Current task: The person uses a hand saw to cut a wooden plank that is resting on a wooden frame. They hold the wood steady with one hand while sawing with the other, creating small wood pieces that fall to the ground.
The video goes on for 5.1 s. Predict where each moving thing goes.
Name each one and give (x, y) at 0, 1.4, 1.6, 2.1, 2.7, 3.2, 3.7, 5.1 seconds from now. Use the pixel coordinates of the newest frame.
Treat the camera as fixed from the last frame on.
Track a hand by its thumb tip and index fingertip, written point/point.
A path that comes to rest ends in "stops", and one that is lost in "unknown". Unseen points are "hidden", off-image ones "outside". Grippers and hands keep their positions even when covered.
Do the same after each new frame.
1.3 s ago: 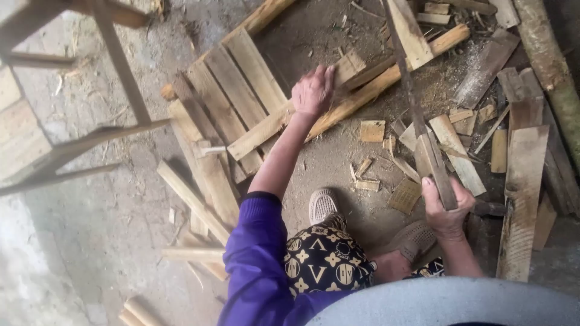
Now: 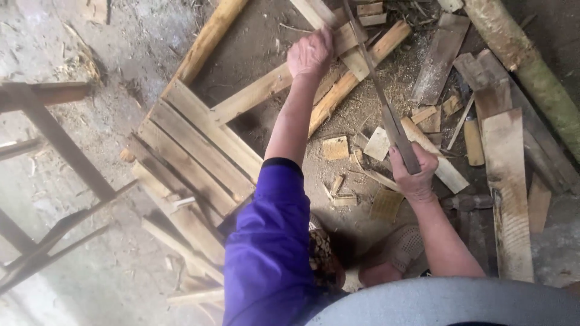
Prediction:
hand saw with wooden handle: (381, 95) (373, 111) (372, 89) (375, 107) (372, 107) (374, 102) (372, 96) (426, 98)
left hand: (326, 29)/(322, 47) (315, 26)/(320, 48) (316, 28)/(322, 55) (320, 29)/(324, 55) (309, 18)/(317, 48) (311, 22)/(316, 46) (315, 22)/(321, 51) (333, 25)/(328, 43)
right hand: (391, 149)/(403, 169) (383, 160)/(386, 174) (380, 136)/(382, 147) (381, 146)/(384, 161) (380, 168)/(390, 184) (388, 161)/(395, 178) (384, 148)/(386, 160) (423, 166)/(429, 178)

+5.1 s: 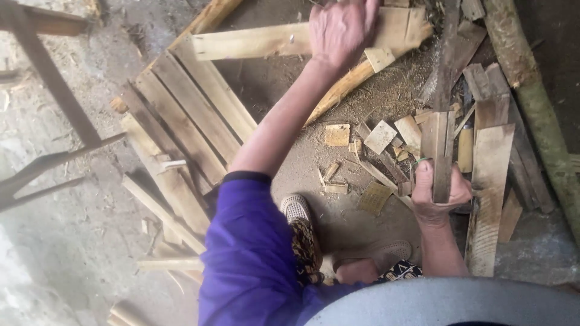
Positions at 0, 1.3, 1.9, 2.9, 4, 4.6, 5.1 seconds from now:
hand saw with wooden handle: (443, 95) (279, 184) (278, 195) (285, 190) (278, 191) (278, 204) (256, 228)
long pale wooden plank: (310, 38) (229, 162) (234, 166) (243, 155) (242, 153) (246, 161) (238, 165)
left hand: (371, 2)/(359, 22) (258, 124)/(265, 124) (268, 130)/(274, 131) (278, 128)/(280, 127) (287, 124)/(283, 122) (279, 142)/(285, 126) (257, 139)/(260, 118)
right hand: (427, 161)/(430, 173) (350, 209)/(356, 221) (345, 211)/(354, 225) (350, 216)/(357, 225) (348, 207)/(350, 214) (359, 219)/(358, 236) (354, 237)/(355, 253)

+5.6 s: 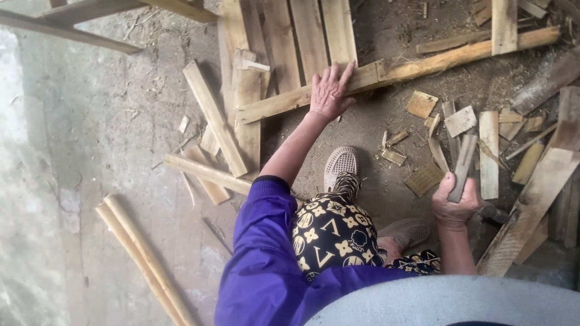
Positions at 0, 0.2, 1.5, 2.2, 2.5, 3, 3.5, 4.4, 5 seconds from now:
hand saw with wooden handle: (476, 122) (487, 112) (471, 110) (471, 110) (471, 110) (471, 110) (471, 110) (471, 110) (476, 119)
long pale wooden plank: (311, 93) (311, 92) (320, 91) (321, 92) (348, 77) (358, 85) (357, 110) (264, 132) (272, 131)
wooden chair frame with slatted seat: (308, 38) (308, 38) (308, 38) (314, 40) (333, 29) (341, 30) (335, 45) (232, 82) (232, 82)
left hand: (351, 100)/(352, 60) (325, 95)/(338, 65) (289, 112)/(246, 77) (263, 87)/(232, 70) (253, 89)/(227, 76) (288, 60)/(285, 46) (278, 78)/(273, 59) (235, 126)/(205, 104) (296, 128)/(286, 112)
right hand: (452, 173)/(455, 188) (449, 167)/(455, 180) (379, 71)/(384, 85) (401, 56)/(392, 64) (439, 33)/(441, 42) (454, 48)/(452, 44) (444, 68)/(428, 57) (334, 116)/(342, 116) (444, 171)/(472, 172)

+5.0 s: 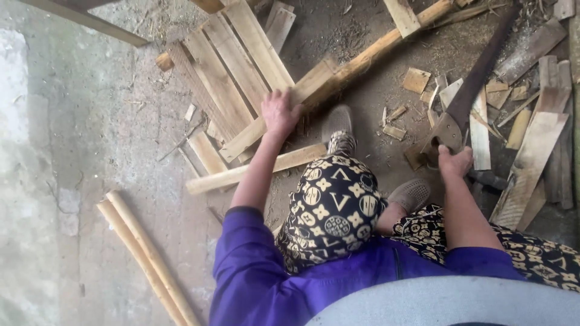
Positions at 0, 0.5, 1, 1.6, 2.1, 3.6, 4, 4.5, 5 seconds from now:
hand saw with wooden handle: (469, 92) (469, 94) (429, 100) (391, 91) (379, 64) (369, 83) (380, 83) (390, 81) (386, 78)
long pale wooden plank: (279, 110) (310, 89) (308, 92) (308, 90) stops
left hand: (303, 106)/(292, 91) (335, 91)/(332, 67) (357, 73)/(342, 63) (342, 45)/(340, 69) stops
right hand: (443, 145)/(469, 146) (446, 144)/(448, 147) (432, 155)/(447, 142) (418, 157)/(418, 133) (402, 117)/(403, 95) (368, 151)/(391, 126) (396, 144)/(399, 131) (414, 143)/(422, 126) (407, 131)/(409, 110)

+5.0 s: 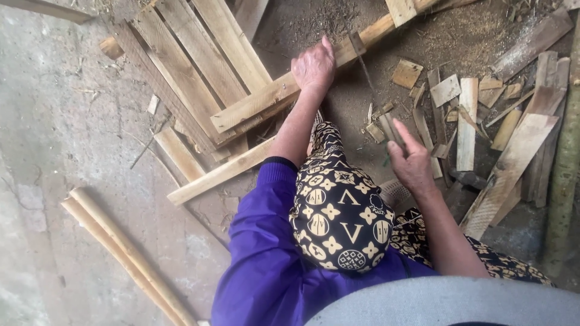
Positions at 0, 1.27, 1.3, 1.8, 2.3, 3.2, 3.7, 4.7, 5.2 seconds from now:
hand saw with wooden handle: (372, 86) (372, 83) (370, 74) (374, 90) (373, 94) (371, 105) (372, 95) (371, 86) (368, 83)
right hand: (391, 144)/(395, 119) (393, 135)/(394, 148) (391, 129)/(392, 141) (401, 149)/(403, 160) (396, 161)/(399, 172) (393, 167)/(395, 179) (393, 157)/(395, 168) (389, 146)/(397, 154) (388, 145)/(389, 154)

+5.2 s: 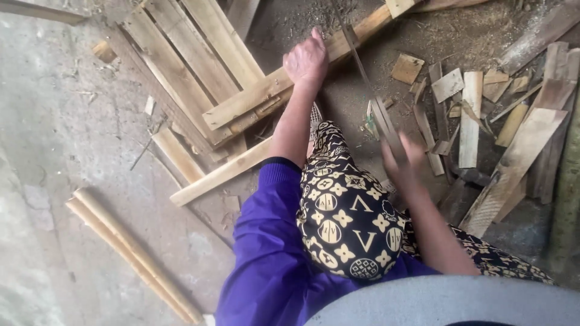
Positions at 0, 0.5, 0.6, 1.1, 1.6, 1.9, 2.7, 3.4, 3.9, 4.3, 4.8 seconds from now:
hand saw with wooden handle: (366, 80) (364, 77) (372, 110) (373, 115) (371, 116) (358, 74) (369, 96) (356, 65) (356, 67) (368, 89) (368, 95)
right hand: (387, 144)/(387, 153) (380, 143)/(381, 153) (396, 176)/(394, 188) (396, 184)/(394, 193) (390, 178)/(391, 191) (372, 129)/(375, 140) (392, 173)/(389, 182) (368, 115)/(371, 124) (370, 122)/(370, 131) (384, 155)/(385, 161) (390, 173)/(390, 182)

